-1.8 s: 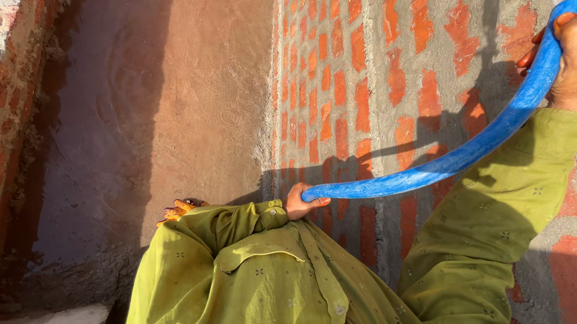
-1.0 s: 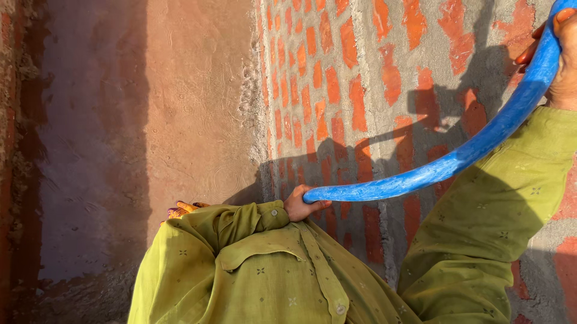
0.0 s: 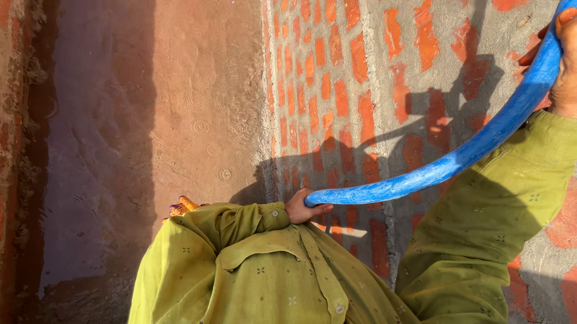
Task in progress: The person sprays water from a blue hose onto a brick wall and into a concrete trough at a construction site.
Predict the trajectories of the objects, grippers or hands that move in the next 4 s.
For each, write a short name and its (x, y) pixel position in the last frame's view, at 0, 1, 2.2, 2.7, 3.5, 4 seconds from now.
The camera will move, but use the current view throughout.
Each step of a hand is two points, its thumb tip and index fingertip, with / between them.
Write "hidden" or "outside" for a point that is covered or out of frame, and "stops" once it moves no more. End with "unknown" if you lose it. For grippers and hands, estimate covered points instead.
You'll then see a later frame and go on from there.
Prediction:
blue hose: (465, 156) (465, 153) (393, 129) (392, 140) (383, 163) (381, 160)
left hand: (330, 209)/(318, 215) (331, 214)/(320, 217) (314, 196)/(305, 203) (298, 203)/(298, 204) (295, 217)/(292, 212) (291, 218)/(289, 214)
right hand: (566, 42)/(536, 50) (547, 40)/(531, 47) (454, 27)/(460, 21) (438, 46)/(449, 30) (404, 50)/(419, 39) (396, 45)/(405, 33)

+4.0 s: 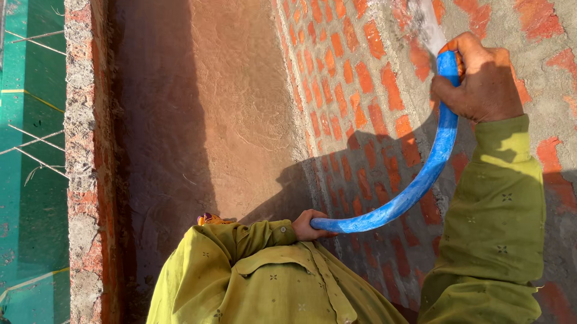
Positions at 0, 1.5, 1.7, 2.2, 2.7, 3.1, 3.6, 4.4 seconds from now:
blue hose: (424, 183) (429, 192) (429, 192) (427, 192) (427, 191) (425, 193) (423, 196) (418, 208)
left hand: (332, 236)/(331, 232) (328, 236)/(317, 231) stops
right hand: (435, 75)/(445, 62) (451, 77)/(465, 62) (450, 75)/(464, 62) (450, 76)/(460, 62) (448, 77)/(460, 67) (446, 85)/(456, 75) (440, 96)/(454, 85) (447, 116)/(457, 95)

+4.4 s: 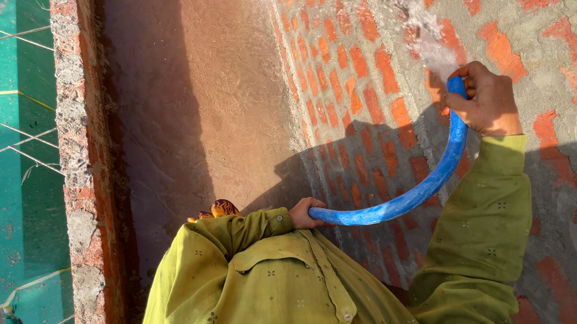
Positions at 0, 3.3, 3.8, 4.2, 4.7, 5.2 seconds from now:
blue hose: (422, 192) (471, 12) (486, 11) stops
left hand: (329, 225)/(325, 221) (339, 147)/(324, 156) (337, 150)/(337, 151) (338, 149)/(338, 151) (340, 148)/(338, 151) (343, 146)/(331, 154)
right hand: (448, 97)/(457, 75) outside outside outside outside outside

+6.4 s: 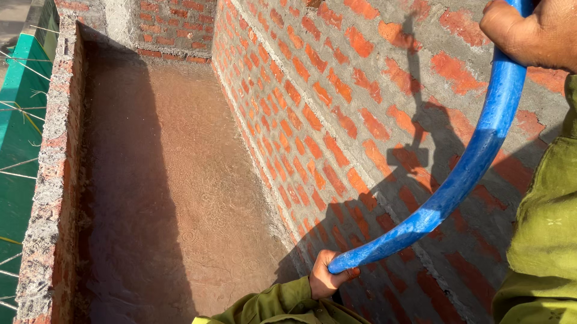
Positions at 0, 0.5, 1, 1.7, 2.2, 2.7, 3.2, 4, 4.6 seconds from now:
blue hose: (469, 171) (469, 172) (483, 181) (481, 181) (477, 182) (472, 176) (469, 176) (477, 178) (478, 178)
right hand: (482, 26)/(505, 22) (482, 29)/(504, 22) (490, 37)/(510, 28) (492, 42)/(511, 28) (489, 42)/(506, 26) unknown

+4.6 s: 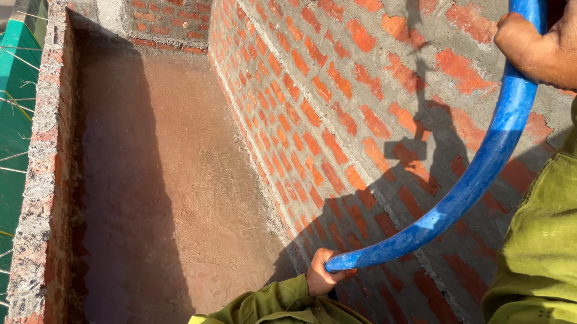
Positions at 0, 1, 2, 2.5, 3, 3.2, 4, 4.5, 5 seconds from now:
blue hose: (482, 171) (482, 170) (478, 169) (478, 171) (478, 169) (479, 169) (478, 176) (473, 176) (464, 176)
left hand: (354, 272)/(348, 275) (354, 271)/(341, 277) (354, 273)/(345, 278) (354, 275)/(343, 280) (352, 274)/(344, 277) (352, 274)/(343, 278) (350, 274)/(340, 277) (350, 275)/(340, 278) (348, 276)/(336, 281)

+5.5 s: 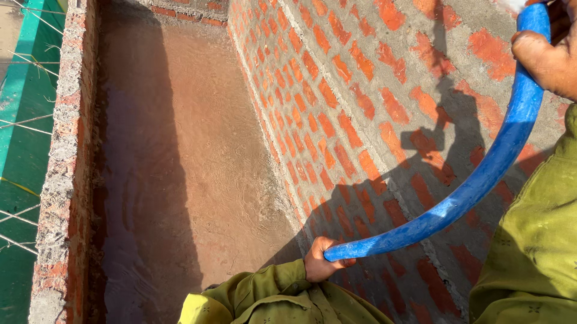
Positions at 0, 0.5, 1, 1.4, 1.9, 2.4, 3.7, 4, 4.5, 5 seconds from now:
blue hose: (488, 173) (476, 177) (454, 179) (451, 181) (443, 196) (435, 215) (462, 289) (479, 297) outside outside
left hand: (353, 262)/(344, 266) (349, 265)/(346, 265) (345, 262)/(340, 264) (341, 262)/(340, 263) (343, 271)/(340, 271) (335, 283)/(327, 287) (336, 312)/(319, 310) (338, 310)/(328, 309) outside outside
right hand: (518, 39)/(529, 22) (503, 49)/(514, 34) (481, 53)/(489, 39) (473, 57)/(482, 43) (462, 76)/(471, 62) (455, 107)/(461, 95) (499, 191)/(504, 184) (518, 193)/(516, 184) (531, 250)/(532, 238) outside

